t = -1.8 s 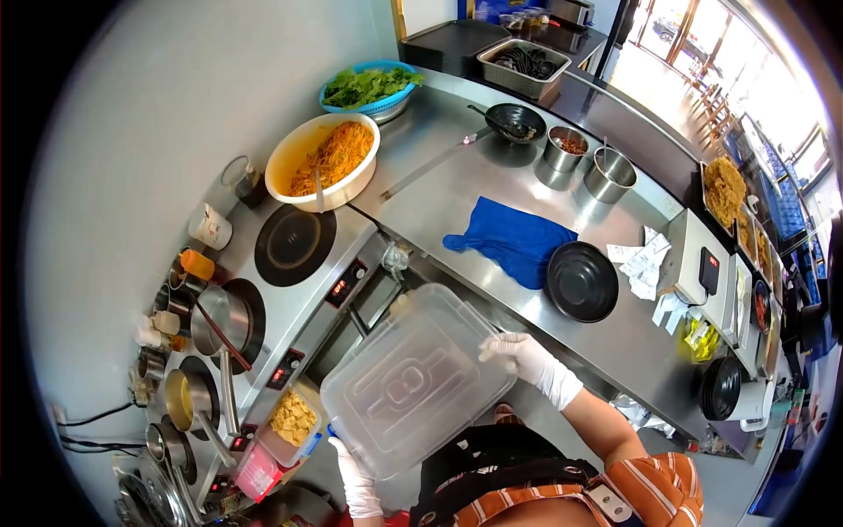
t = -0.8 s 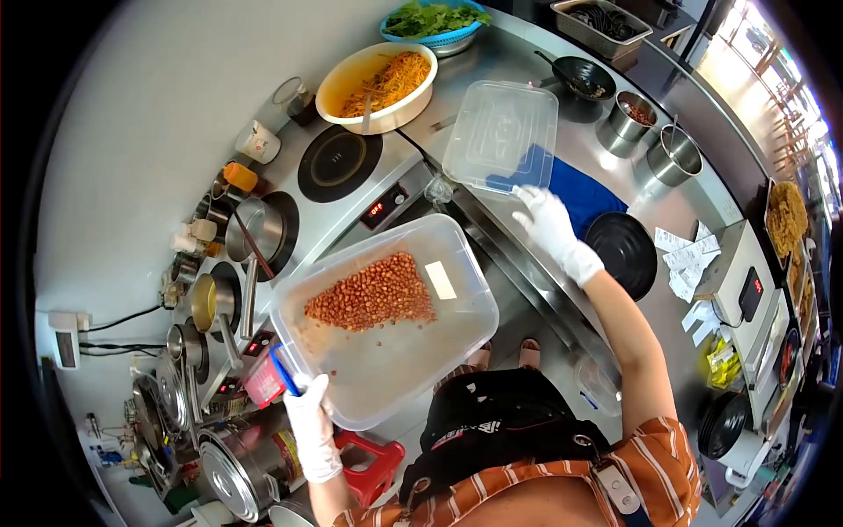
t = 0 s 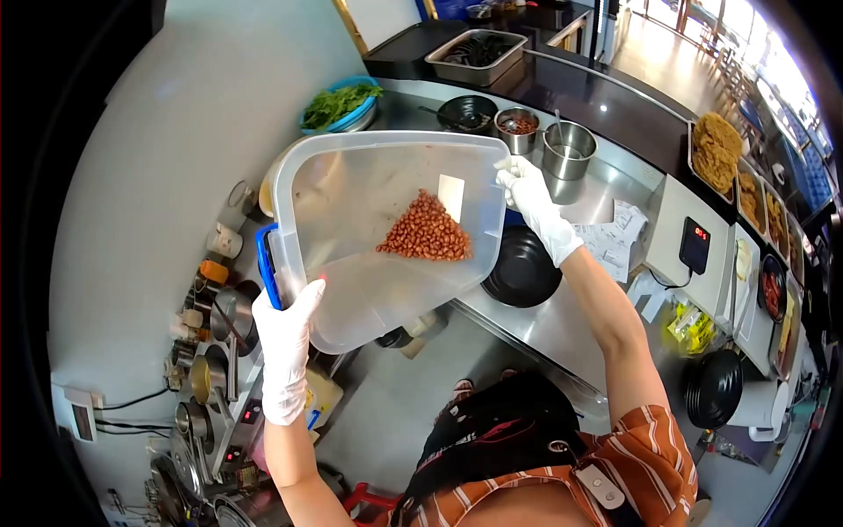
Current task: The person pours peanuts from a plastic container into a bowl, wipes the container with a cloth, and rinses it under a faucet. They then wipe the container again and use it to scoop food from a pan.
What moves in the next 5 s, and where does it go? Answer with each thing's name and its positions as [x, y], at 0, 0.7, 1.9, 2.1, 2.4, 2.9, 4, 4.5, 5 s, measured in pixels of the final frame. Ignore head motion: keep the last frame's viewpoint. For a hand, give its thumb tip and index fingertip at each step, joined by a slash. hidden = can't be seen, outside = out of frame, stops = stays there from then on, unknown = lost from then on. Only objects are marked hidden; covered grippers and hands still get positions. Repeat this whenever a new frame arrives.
clear plastic container with blue handles: [385, 235] [455, 202] [486, 208] [489, 206] [489, 201] [477, 193] [481, 189] [419, 252] [449, 417]
batch of red peanuts: [425, 232] [480, 218] [521, 264] [524, 266] [528, 271] stops
left hand: [319, 285]/[307, 288] [444, 280]/[429, 255] [478, 309]/[467, 316] [470, 315]/[468, 281] [476, 316]/[470, 283] [443, 303]/[423, 266] [448, 282]/[430, 242] [289, 303]/[279, 283] [306, 385]/[302, 371]
right hand: [499, 176]/[497, 169] [557, 190]/[557, 184] [574, 203]/[575, 194] [575, 199]/[578, 193] [575, 199]/[578, 193] [572, 188]/[574, 183] [578, 184]/[579, 179] [538, 178]/[534, 171] [570, 401]/[567, 390]

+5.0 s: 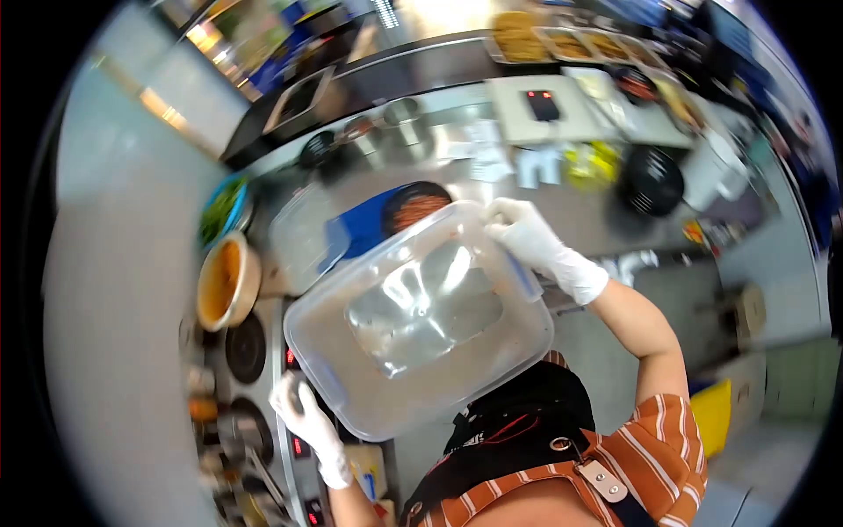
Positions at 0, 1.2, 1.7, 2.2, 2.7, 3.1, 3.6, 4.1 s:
clear plastic container with blue handles: [419, 320] [755, 286] [770, 246] [754, 228] [753, 220] [755, 221] [754, 224] [752, 231]
left hand: [298, 387]/[288, 377] [733, 272]/[731, 270] [750, 225]/[748, 224] [746, 226]/[747, 226] [748, 225]/[750, 228] [751, 225]/[750, 226] [749, 229]/[748, 231] [746, 240]/[747, 242]
right hand: [494, 229]/[486, 226] [785, 265]/[781, 266] [780, 199]/[777, 199] [723, 133]/[719, 131] [712, 134]/[711, 136] [724, 123]/[724, 125] [739, 126]/[737, 120] [727, 122]/[725, 118]

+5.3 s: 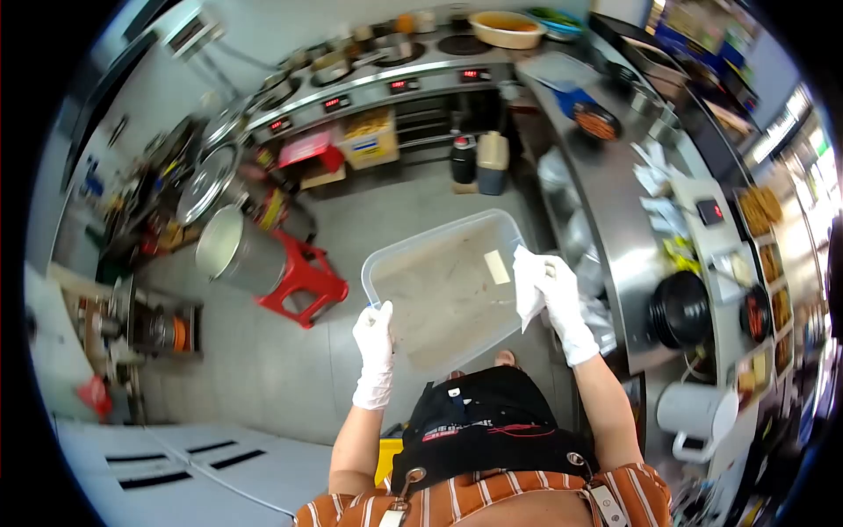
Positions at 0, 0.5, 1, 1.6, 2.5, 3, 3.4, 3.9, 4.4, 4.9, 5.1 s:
clear plastic container with blue handles: [445, 290] [333, 252] [236, 300] [168, 349] [129, 342] [120, 316] [117, 281] [118, 255] [116, 247] [113, 234] [115, 230]
white paper tissue: [528, 286] [350, 225] [254, 313] [190, 364] [138, 361] [130, 338] [106, 294] [125, 268] [121, 261] [121, 252] [121, 240]
left hand: [388, 304]/[383, 323] [304, 295]/[309, 312] [227, 346]/[233, 353] [168, 384]/[170, 388] [126, 373]/[128, 375] [116, 338]/[116, 341] [108, 306]/[110, 307] [110, 279]/[110, 279] [109, 265]/[109, 267] [106, 249]/[106, 252] [107, 246]/[106, 248]
right hand: [534, 276]/[535, 263] [353, 206]/[349, 205] [246, 311]/[246, 316] [185, 373]/[185, 376] [136, 357]/[137, 357] [128, 339]/[129, 338] [105, 294]/[105, 294] [121, 265]/[124, 266] [120, 263]/[122, 262] [120, 258]/[121, 258] [120, 247]/[121, 246]

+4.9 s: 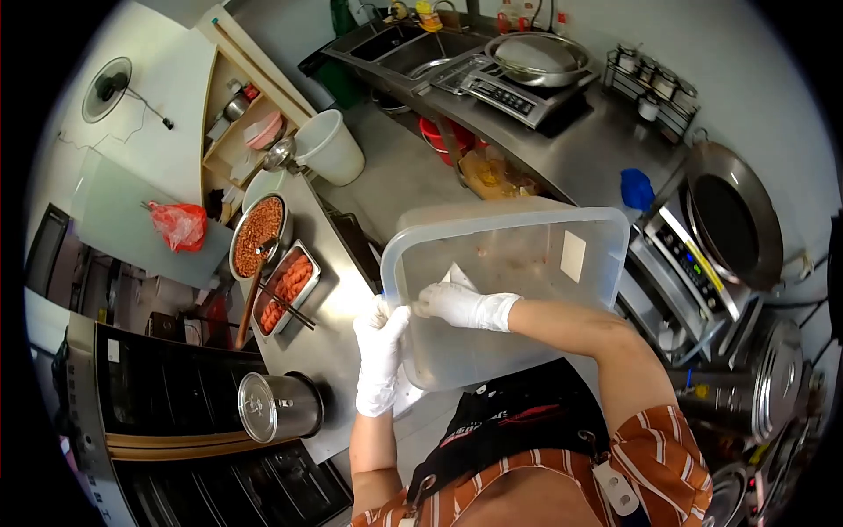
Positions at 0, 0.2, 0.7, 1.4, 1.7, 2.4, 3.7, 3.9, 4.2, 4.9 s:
clear plastic container with blue handles: [504, 292] [504, 234] [485, 174] [388, 131] [367, 130] [336, 117] [310, 63] [311, 55] [312, 45] [302, 36]
white paper tissue: [445, 287] [465, 228] [453, 197] [355, 178] [350, 180] [322, 171] [304, 88] [314, 83] [302, 61] [294, 50]
left hand: [406, 307]/[401, 318] [407, 253]/[401, 265] [403, 190]/[398, 203] [335, 150]/[330, 160] [316, 152]/[314, 159] [293, 131]/[290, 135] [290, 71]/[287, 73] [289, 63]/[286, 66] [293, 52]/[290, 54] [288, 40]/[286, 42]
right hand: [428, 317]/[429, 307] [447, 255]/[451, 247] [443, 222]/[449, 215] [359, 194]/[361, 194] [351, 181]/[359, 184] [322, 175]/[321, 177] [303, 93]/[306, 93] [308, 89]/[310, 91] [303, 63]/[302, 63] [294, 53]/[293, 53]

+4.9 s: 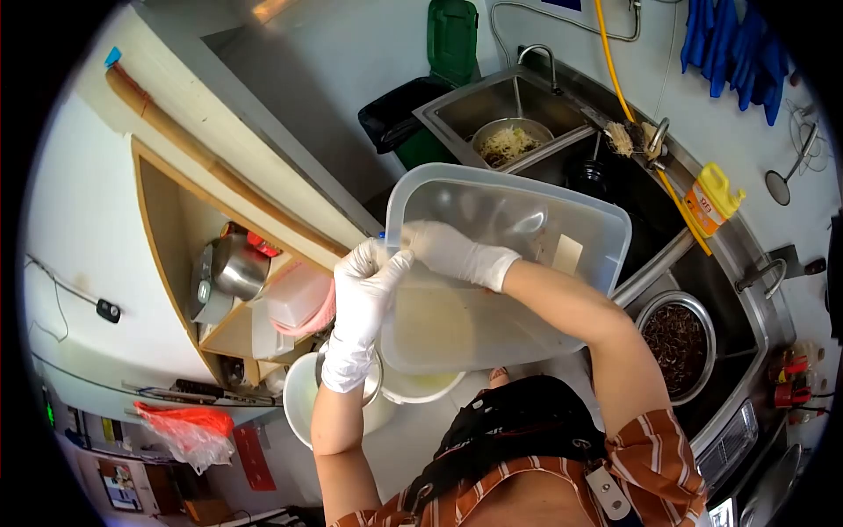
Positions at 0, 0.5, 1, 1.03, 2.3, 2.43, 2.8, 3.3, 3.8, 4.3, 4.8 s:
clear plastic container with blue handles: [501, 267] [450, 168] [450, 73] [454, 70] [480, 54] [479, 51] [479, 48] [476, 49] [477, 52] [474, 50] [480, 57]
white paper tissue: [411, 240] [398, 183] [420, 103] [416, 95] [489, 93] [488, 73] [484, 80] [489, 90] [462, 68] [482, 77] [479, 101]
left hand: [408, 251]/[397, 271] [392, 159]/[383, 170] [404, 68]/[396, 73] [409, 66]/[401, 70] [454, 58]/[450, 61] [453, 55]/[447, 58] [454, 55]/[449, 58] [450, 56]/[445, 59] [448, 58]/[443, 61] stops
right hand: [410, 260]/[405, 255] [404, 199]/[401, 198] [431, 112]/[425, 106] [429, 103]/[425, 99] [494, 97]/[491, 96] [490, 77]/[487, 77] [487, 80]/[484, 79] [492, 91]/[490, 91] [467, 68]/[464, 66] [486, 77]/[483, 78] [482, 103]/[479, 104]

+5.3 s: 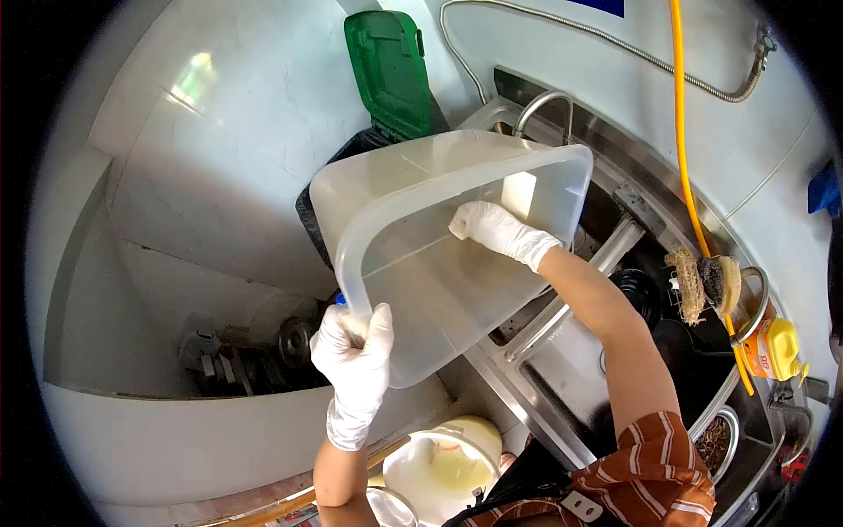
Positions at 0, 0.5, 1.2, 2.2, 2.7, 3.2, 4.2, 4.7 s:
clear plastic container with blue handles: [445, 248] [440, 228] [424, 206] [446, 235] [440, 238] [428, 235] [439, 232] [446, 229]
white paper tissue: [460, 225] [461, 199] [522, 242] [430, 202] [405, 194] [448, 185] [466, 176] [472, 192]
left hand: [387, 307]/[373, 334] [409, 308]/[394, 334] [424, 263]/[411, 280] [371, 277]/[362, 300] [364, 276]/[356, 302] [357, 289]/[352, 313] [377, 284]/[371, 312] [394, 286]/[382, 310]
right hand: [466, 229]/[465, 229] [472, 201]/[469, 199] [521, 245]/[522, 243] [436, 206]/[435, 202] [423, 197]/[416, 192] [456, 196]/[450, 189] [473, 185]/[470, 176] [461, 173]/[450, 172]

